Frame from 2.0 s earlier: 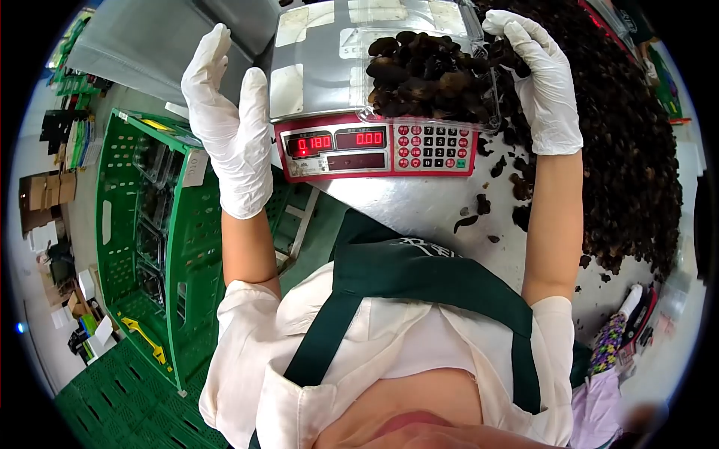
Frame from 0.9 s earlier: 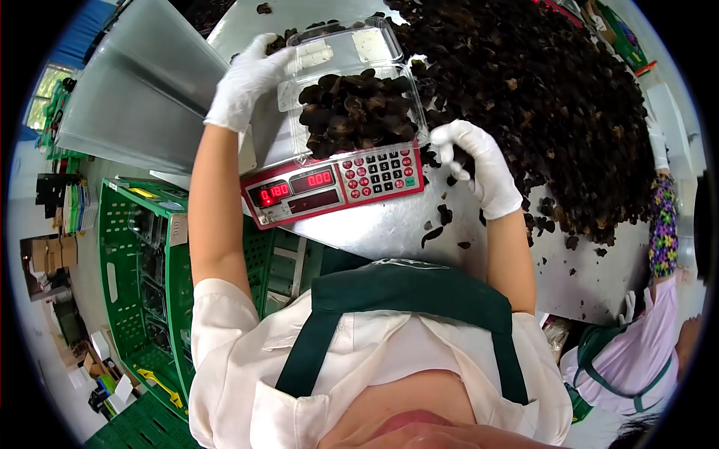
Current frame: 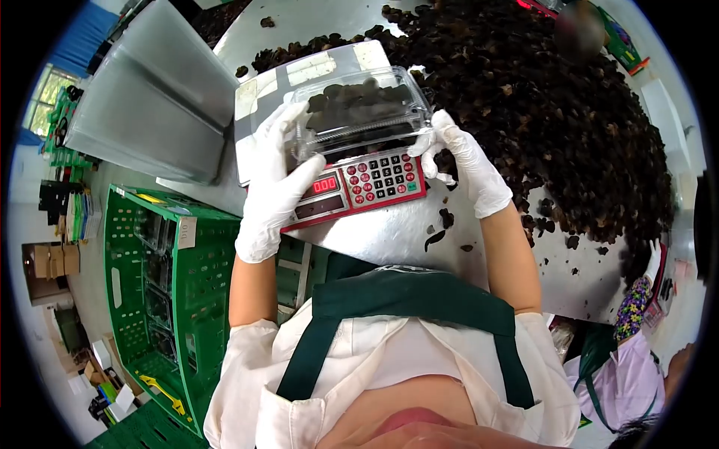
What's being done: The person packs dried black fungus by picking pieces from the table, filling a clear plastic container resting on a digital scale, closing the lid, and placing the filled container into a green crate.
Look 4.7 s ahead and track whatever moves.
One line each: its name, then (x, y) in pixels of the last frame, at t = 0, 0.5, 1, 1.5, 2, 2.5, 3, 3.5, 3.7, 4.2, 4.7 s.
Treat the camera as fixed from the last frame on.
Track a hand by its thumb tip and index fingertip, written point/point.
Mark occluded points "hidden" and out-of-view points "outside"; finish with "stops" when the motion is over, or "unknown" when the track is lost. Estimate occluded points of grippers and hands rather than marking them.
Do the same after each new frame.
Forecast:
clear plastic clamshell container: (359, 114) (340, 120) (331, 109) (343, 143) (324, 214) (131, 270) hidden hidden hidden hidden hidden
clear plastic clamshell container: hidden hidden hidden hidden hidden hidden hidden hidden (346, 103) (395, 107) (389, 110)
left hand: (315, 157)/(310, 111) (300, 159)/(298, 120) (294, 141)/(275, 110) (312, 182)/(298, 137) (265, 259)/(256, 203) (120, 290)/(126, 281) (89, 103)/(91, 91) (89, 90)/(86, 76) (323, 139)/(317, 144) (375, 176)/(382, 136) (346, 169)/(359, 137)
right hand: (442, 112)/(417, 154) (424, 145)/(417, 163) (416, 147)/(408, 158) (438, 173)/(432, 186) (373, 201)/(376, 212) (462, 164)/(450, 175) (522, 217)/(511, 219) (566, 233)/(567, 231) (566, 223)/(585, 213) (555, 210)/(570, 197) (552, 192)/(565, 181)

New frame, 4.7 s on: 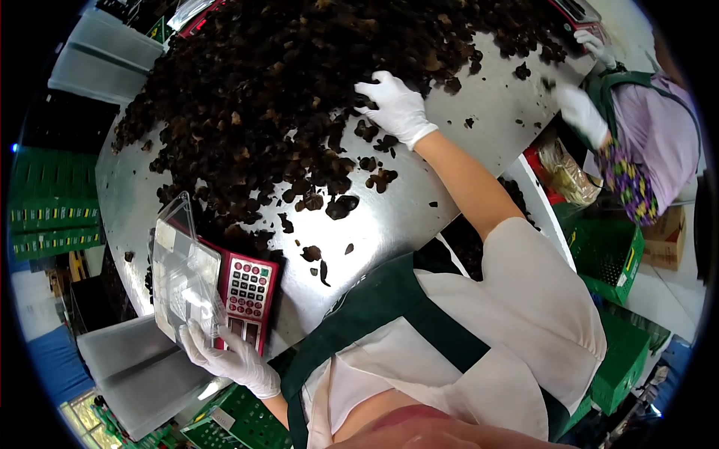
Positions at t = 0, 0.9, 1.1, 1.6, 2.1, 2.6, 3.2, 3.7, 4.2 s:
clear plastic clamshell container: (189, 275) (202, 279) (205, 282) (210, 275) (202, 279) (197, 271) (187, 274) (190, 282) (190, 282)
handful of dried black fungus: (366, 99) (247, 180) (180, 253) (198, 293) (199, 281) stops
small handful of dried black fungus: hidden hidden hidden hidden hidden hidden hidden (326, 87) (299, 111)
left hand: (213, 329)/(189, 321) (207, 352)/(184, 329) (204, 336)/(192, 329) (212, 330)/(196, 325) (211, 344)/(189, 330) (202, 301)/(180, 271) (199, 323)/(165, 311) (197, 336)/(169, 327) (209, 332)/(182, 319)
right hand: (360, 111)/(356, 87) (202, 193)/(198, 192) (145, 287)/(145, 278) (185, 321)/(171, 309) (230, 143)/(230, 141) (390, 145)/(399, 98) (347, 94)/(347, 78) (315, 102)/(318, 84) (286, 90)/(274, 86)

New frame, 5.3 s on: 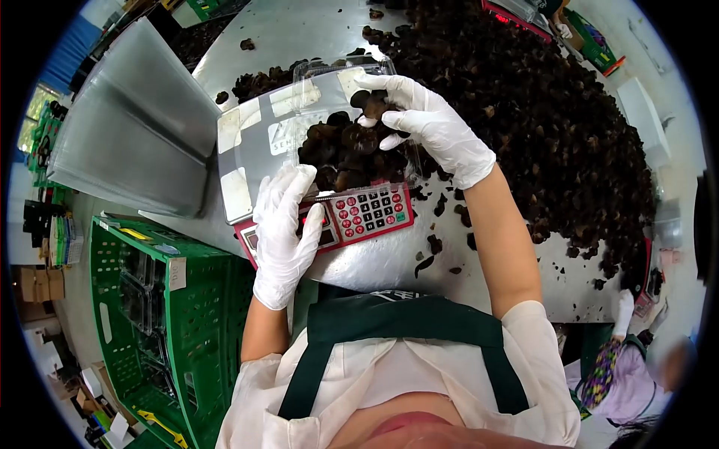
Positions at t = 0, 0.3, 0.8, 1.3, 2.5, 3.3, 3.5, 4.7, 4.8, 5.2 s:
dried black fungus piece: hidden hidden hidden hidden hidden (301, 150) (286, 149) hidden hidden hidden
left hand: (310, 206)/(311, 169) (307, 207)/(311, 170) (284, 202)/(279, 164) (218, 220)/(195, 190) (322, 154)/(309, 150) (294, 144)/(300, 142) (275, 144)/(281, 132) (373, 144)/(386, 125) (372, 140)/(380, 118) (365, 144)/(373, 130)
right hand: (387, 117)/(360, 84) (384, 122)/(358, 82) (368, 131)/(346, 108) (370, 135)/(355, 110) (386, 145)/(383, 128) (377, 140)/(374, 120) (368, 139)/(363, 122) (536, 319)/(541, 305) (538, 308)/(545, 294) (531, 272)/(534, 259)

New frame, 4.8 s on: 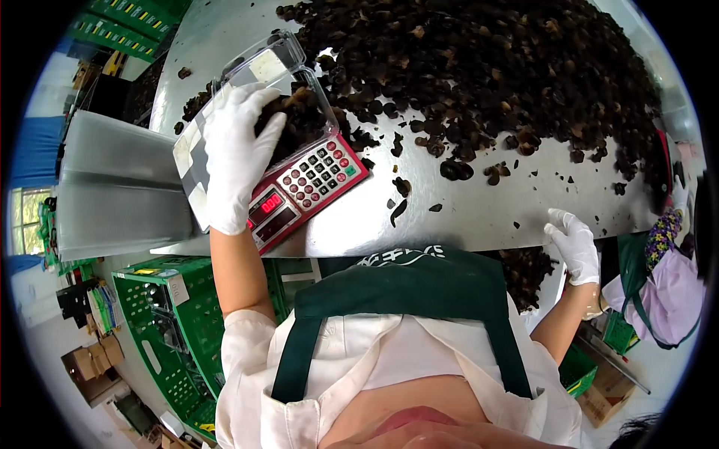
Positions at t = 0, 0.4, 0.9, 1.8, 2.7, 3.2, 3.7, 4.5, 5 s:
small clump of dried black fungus: hidden hidden hidden (525, 151) (438, 85) (226, 117) hidden hidden hidden
left hand: (277, 114)/(275, 91) (276, 119)/(277, 104) (239, 115)/(239, 108) (253, 120)/(263, 76) (220, 139)/(221, 115) (197, 177)/(187, 153) (174, 149)/(163, 130) (195, 108)/(182, 96) (184, 113)/(172, 104)
right hand: (549, 229)/(554, 211) (524, 190)/(526, 174) (526, 173)/(527, 161) (525, 157)/(528, 146) (437, 70)/(429, 69) (233, 121)/(215, 111) (354, 95)/(349, 87) (453, 140)/(455, 111) (476, 167)/(470, 156)

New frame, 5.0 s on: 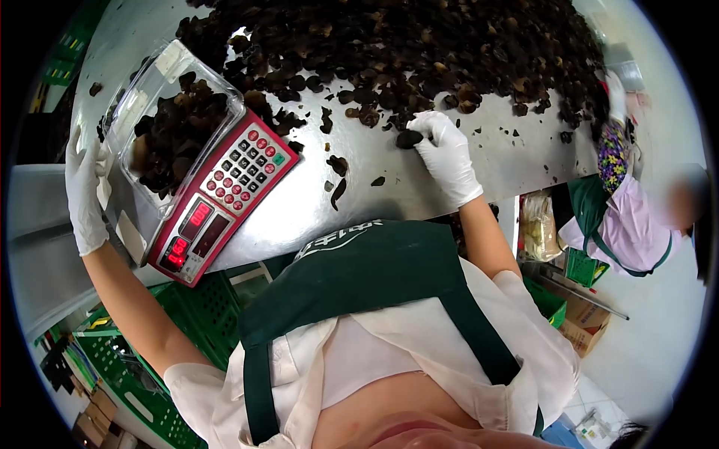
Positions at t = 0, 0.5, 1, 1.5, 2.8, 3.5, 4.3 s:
round dried black fungus piece: (409, 139) (443, 116) (372, 146) (335, 116) hidden hidden hidden
left hand: (94, 135)/(83, 128) (86, 167)/(76, 149) (89, 182)/(80, 164) (91, 195)/(82, 175) (152, 178)/(146, 169) (169, 124)/(153, 119) (143, 148)/(141, 143)
right hand: (416, 132)/(409, 121) (440, 110)/(429, 101) (386, 138)/(367, 132) (324, 113)/(319, 108) (180, 103)/(170, 98) (172, 110)/(168, 95) (153, 150)/(139, 118)

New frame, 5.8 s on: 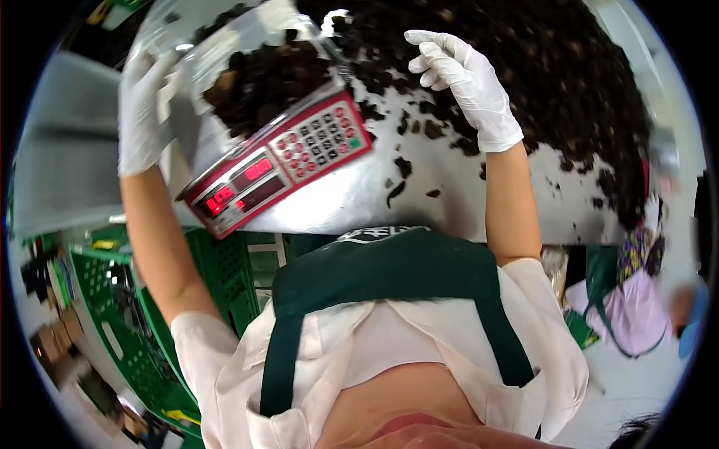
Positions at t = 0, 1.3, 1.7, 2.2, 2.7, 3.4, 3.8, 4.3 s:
clear plastic clamshell container: (264, 81) (264, 81) (264, 81) (263, 78) (255, 79) (252, 86) (234, 231) (120, 364)
left hand: (177, 45)/(173, 31) (143, 181)/(109, 160) (140, 184)/(112, 162) (165, 77)/(158, 58) (164, 61)/(153, 30) (223, 160)/(187, 110) (169, 283)/(142, 214) (117, 387)/(111, 374)
right hand: (424, 47)/(411, 40) (367, 110)/(371, 90) (384, 59)/(387, 54) (273, 10)/(281, 8) (350, 32)/(342, 33) (336, 81)/(318, 51) (294, 183)/(262, 126) (330, 122)/(317, 93)

